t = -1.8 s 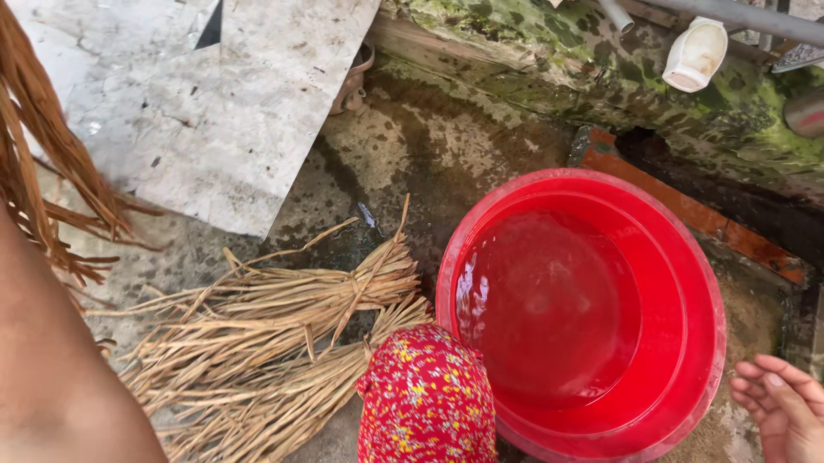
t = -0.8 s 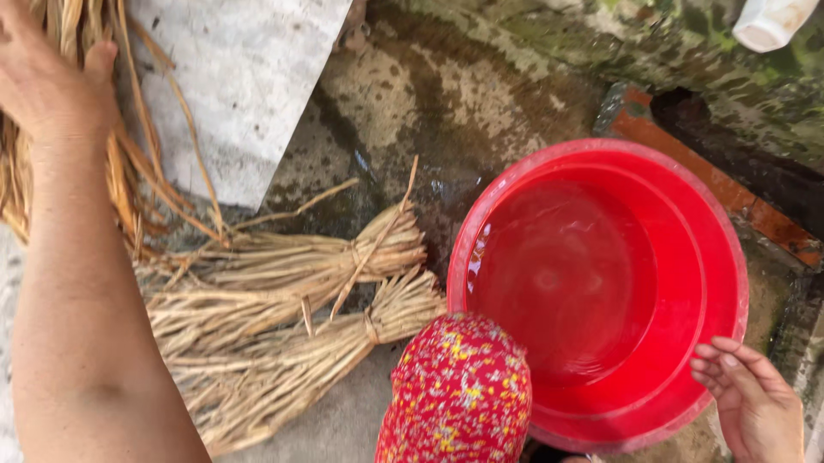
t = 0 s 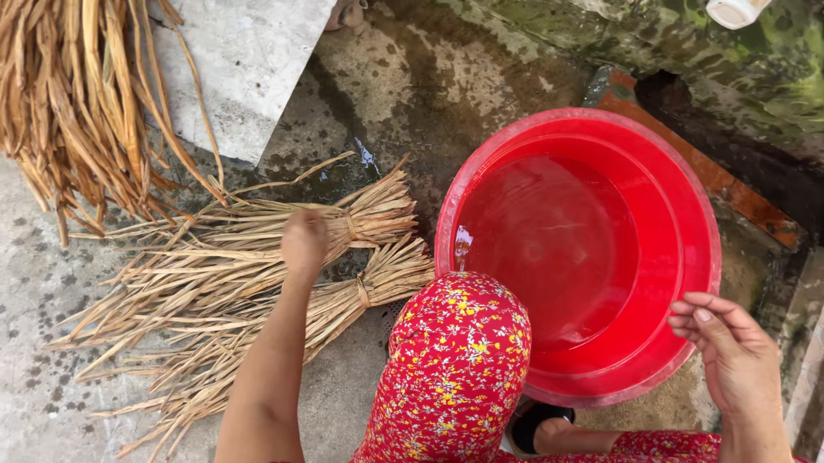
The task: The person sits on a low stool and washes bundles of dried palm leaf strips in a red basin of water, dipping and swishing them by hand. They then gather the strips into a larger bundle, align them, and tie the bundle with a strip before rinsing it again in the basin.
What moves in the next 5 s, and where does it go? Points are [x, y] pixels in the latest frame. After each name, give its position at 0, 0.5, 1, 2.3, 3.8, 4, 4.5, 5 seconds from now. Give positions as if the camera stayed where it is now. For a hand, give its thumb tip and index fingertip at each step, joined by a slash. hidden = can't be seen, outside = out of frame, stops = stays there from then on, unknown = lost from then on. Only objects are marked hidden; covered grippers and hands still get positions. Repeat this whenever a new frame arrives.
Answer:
large pale bundle of leaf strips: [290, 238] [288, 237] [284, 237] outside outside outside outside outside
single leaf binding strip: [350, 228] [347, 228] hidden [740, 202] outside [822, 169] [815, 170] [810, 171]
left hand: [317, 214]/[310, 212] [313, 232]/[299, 197] [330, 239]/[308, 204] [727, 239]/[742, 131] [677, 223]/[650, 142] [674, 224]/[648, 143] stops
right hand: [702, 311]/[690, 296] [678, 307]/[666, 292] [665, 303]/[652, 288] [622, 246]/[675, 185] [625, 246]/[673, 178] [622, 246]/[670, 179] [619, 245]/[663, 178] [617, 245]/[661, 179]

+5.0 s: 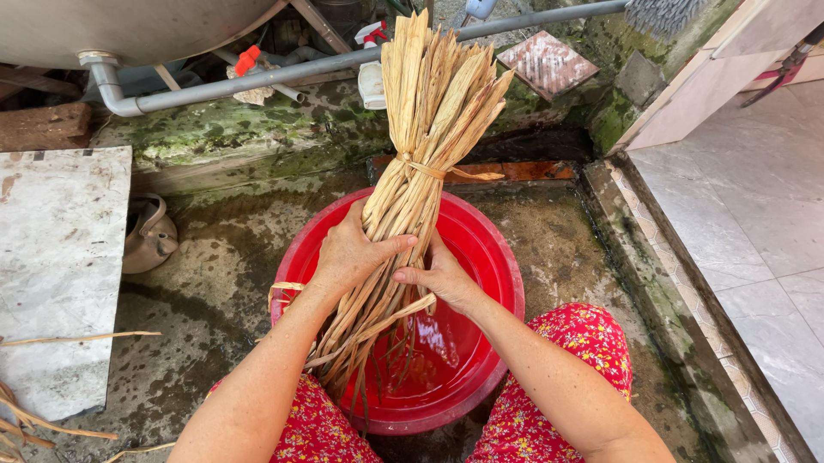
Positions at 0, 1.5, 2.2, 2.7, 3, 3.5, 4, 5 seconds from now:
large pale bundle of leaf strips: [397, 225] [396, 225] [398, 226] [398, 229] [398, 229] [372, 214] [360, 208] [435, 252]
single leaf binding strip: [425, 170] [426, 168] [427, 168] [428, 171] [428, 169] [399, 147] [380, 141] [462, 198]
left hand: [411, 242]/[374, 204] [412, 243]/[374, 201] [413, 242]/[375, 202] [414, 243]/[374, 201] [413, 243]/[375, 202] [392, 223]/[347, 187] [381, 217]/[329, 180] [452, 292]/[450, 247]
right hand: [395, 276]/[410, 214] [396, 276]/[410, 217] [397, 275]/[410, 216] [397, 275]/[411, 219] [398, 274]/[412, 217] [428, 259]/[430, 240] [427, 289]/[423, 267] [474, 239]/[445, 219]

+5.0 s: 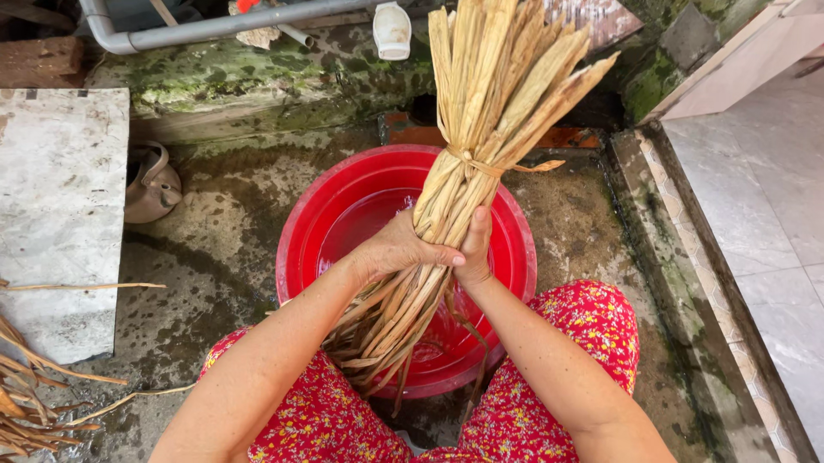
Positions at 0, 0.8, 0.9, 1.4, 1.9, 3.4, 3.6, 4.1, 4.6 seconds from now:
large pale bundle of leaf strips: [444, 219] [429, 204] [428, 204] [430, 212] [419, 211] [400, 209] [400, 206] [391, 197] [265, 191]
single leaf binding strip: [476, 162] [464, 149] [468, 150] [483, 169] [480, 171] [407, 165] [410, 164] [455, 165] [650, 167]
left hand: [459, 262]/[460, 214] [438, 230]/[411, 188] [437, 231]/[410, 188] [436, 241]/[412, 197] [424, 241]/[400, 199] [422, 230]/[414, 196] [417, 228]/[403, 188] [409, 222]/[394, 177] [295, 172]/[274, 137]
right hand: [486, 207]/[456, 185] [498, 171]/[510, 143] [491, 169]/[508, 152] [539, 155]/[547, 157] [501, 189]/[519, 151] [431, 225]/[418, 199] [453, 205]/[442, 196] [495, 178]/[497, 175] [698, 162]/[695, 168]

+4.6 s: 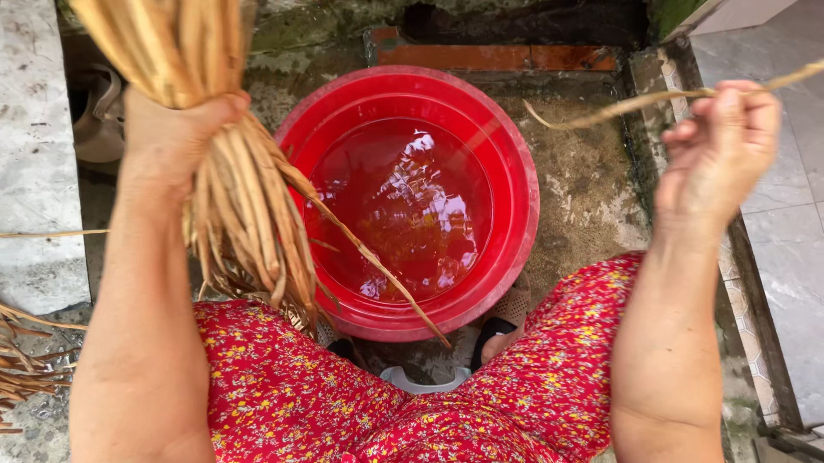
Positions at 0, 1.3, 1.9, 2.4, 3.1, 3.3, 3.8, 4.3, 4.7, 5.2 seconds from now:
large pale bundle of leaf strips: [212, 129] [329, 87] [349, 186] [362, 209] [345, 188] [351, 193] [363, 197] [379, 198] [386, 184] [433, 140]
single leaf binding strip: [669, 95] [582, 198] stops
left hand: [246, 105]/[216, 58] [371, 103]/[386, 91] [397, 206]/[415, 192] [401, 219]/[423, 198] [391, 220]/[408, 187] [393, 242]/[403, 196] [409, 221]/[414, 233] [423, 198]/[410, 209] [422, 195]/[434, 212] [473, 156]/[492, 157]
right hand: [730, 88]/[725, 96] [669, 146]/[675, 124] [414, 257]/[424, 192] [433, 256]/[432, 216] [419, 189]/[433, 180] [437, 189]/[438, 210] [423, 250]/[430, 207] [414, 256]/[414, 247] [425, 239]/[425, 243] [469, 223]/[502, 166]

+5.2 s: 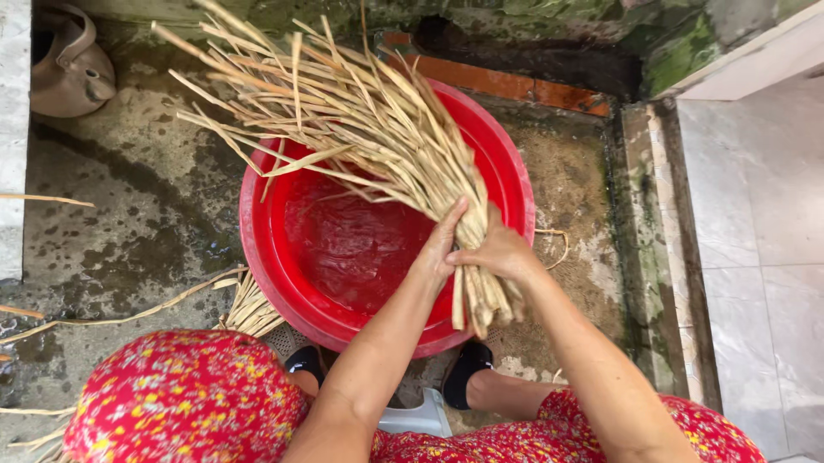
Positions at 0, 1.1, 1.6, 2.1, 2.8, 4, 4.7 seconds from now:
large pale bundle of leaf strips: [425, 167] [393, 207] [420, 197] [546, 84] [194, 111] [226, 252] [217, 247]
left hand: [465, 192]/[481, 193] [395, 215]/[426, 191] [431, 200]/[474, 184] [594, 61]/[622, 56] [208, 158]/[195, 128] [233, 295]/[230, 298] [254, 304]/[189, 276]
right hand: [452, 261]/[491, 205] [420, 229]/[422, 197] [479, 233]/[470, 194] [593, 184]/[660, 47] [166, 206]/[215, 137] [269, 294]/[264, 300] [264, 313]/[273, 296]

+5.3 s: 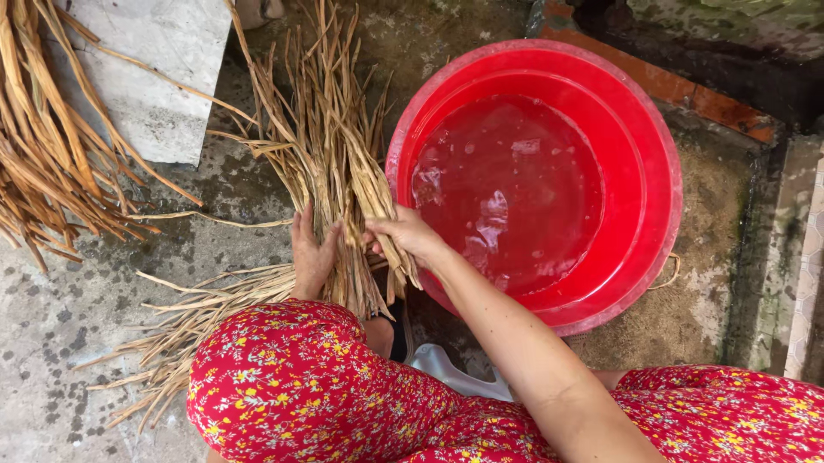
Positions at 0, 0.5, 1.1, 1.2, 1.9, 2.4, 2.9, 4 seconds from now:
small handful of leaf strips: [367, 180] [366, 141] [517, 128] [509, 134] [495, 146] [491, 172] stops
left hand: [337, 219]/[306, 200] [383, 269]/[380, 230] [324, 214]/[324, 188] [317, 188]/[313, 155] [506, 217]/[487, 210] [498, 255]/[498, 261] [510, 261]/[505, 268] [513, 256]/[504, 262]
right hand: [370, 225]/[369, 219] [383, 199]/[379, 188] [530, 216]/[533, 210] [515, 224]/[520, 222] [506, 218]/[507, 209] [493, 237]/[491, 232] [497, 255]/[500, 246] [497, 264]/[501, 257]

